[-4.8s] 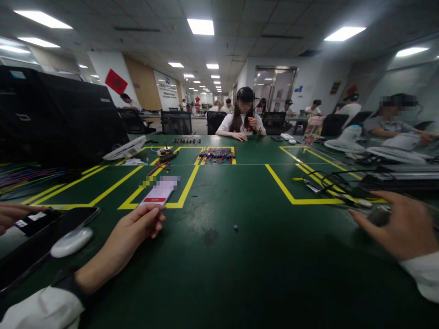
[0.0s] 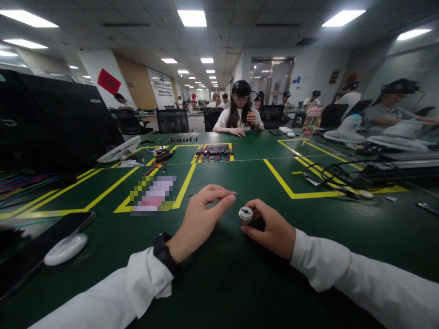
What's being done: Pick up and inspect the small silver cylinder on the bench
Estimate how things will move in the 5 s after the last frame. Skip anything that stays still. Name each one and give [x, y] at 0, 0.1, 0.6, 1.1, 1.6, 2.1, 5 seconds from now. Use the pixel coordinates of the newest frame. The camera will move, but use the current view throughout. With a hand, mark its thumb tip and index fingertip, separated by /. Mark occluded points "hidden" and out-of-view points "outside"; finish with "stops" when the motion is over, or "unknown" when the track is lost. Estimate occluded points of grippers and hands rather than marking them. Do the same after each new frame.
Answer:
small silver cylinder: [246, 218] [252, 217] [259, 214] [364, 206] [368, 208] hidden [252, 224]
tiny metal gear: [235, 194] [235, 206] [237, 224] [237, 224] [237, 224] hidden hidden
left hand: [235, 201]/[239, 201] [234, 208]/[238, 206] [224, 208]/[221, 185] [107, 216]/[138, 203] [122, 214]/[143, 206] [125, 215]/[146, 209] [131, 217]/[148, 216]
right hand: [246, 230]/[245, 214] [251, 228]/[250, 213] [259, 221]/[260, 207] [352, 208]/[365, 199] [255, 232]/[250, 221] [325, 200]/[327, 197] [256, 236]/[255, 219]

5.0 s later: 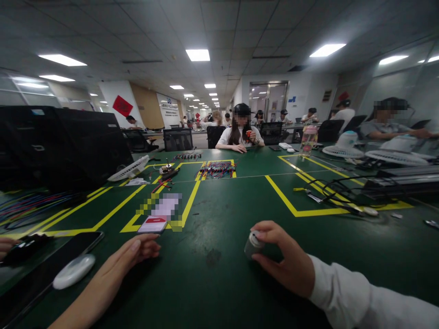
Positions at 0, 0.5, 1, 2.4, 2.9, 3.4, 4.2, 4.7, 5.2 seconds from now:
small silver cylinder: [254, 244] [246, 249] [248, 248] [387, 230] stops
tiny metal gear: hidden hidden [237, 218] [231, 260] [231, 260] hidden hidden hidden hidden
left hand: [139, 237]/[154, 236] [216, 248]/[219, 233] [235, 225]/[240, 224] [150, 233]/[157, 228] [151, 235]/[156, 230] [148, 236]/[156, 232] [152, 236]/[159, 234] stops
right hand: [261, 257]/[259, 238] [249, 265]/[246, 241] [252, 263]/[247, 242] [290, 249]/[279, 231] [242, 262]/[235, 249] [255, 235]/[254, 238] [389, 217]/[389, 215] unknown

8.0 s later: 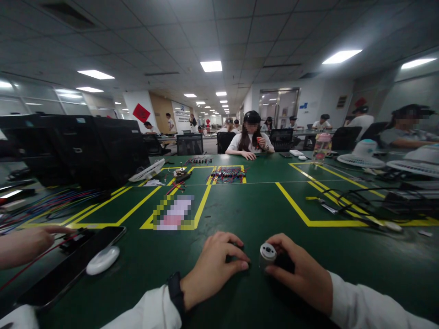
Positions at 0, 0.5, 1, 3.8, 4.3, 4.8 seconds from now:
small silver cylinder: [267, 256] [333, 237] [416, 247] [416, 247] [416, 247] [331, 248]
left hand: [248, 270]/[252, 264] [203, 239]/[207, 232] [173, 236]/[175, 235] [170, 240]/[174, 240] stops
right hand: [271, 270]/[266, 252] [329, 244]/[332, 227] unknown

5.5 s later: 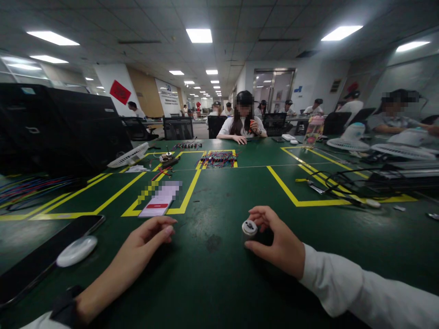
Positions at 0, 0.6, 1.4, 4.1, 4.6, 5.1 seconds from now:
small silver cylinder: [250, 229] [250, 230] [260, 229] [392, 225] stops
left hand: [174, 228]/[177, 223] [249, 217]/[250, 220] [238, 238]/[245, 222] [158, 221]/[163, 227] [161, 222]/[166, 227] [163, 225]/[166, 229]
right hand: [250, 244]/[250, 215] [250, 244]/[247, 225] [260, 237]/[259, 221] unknown

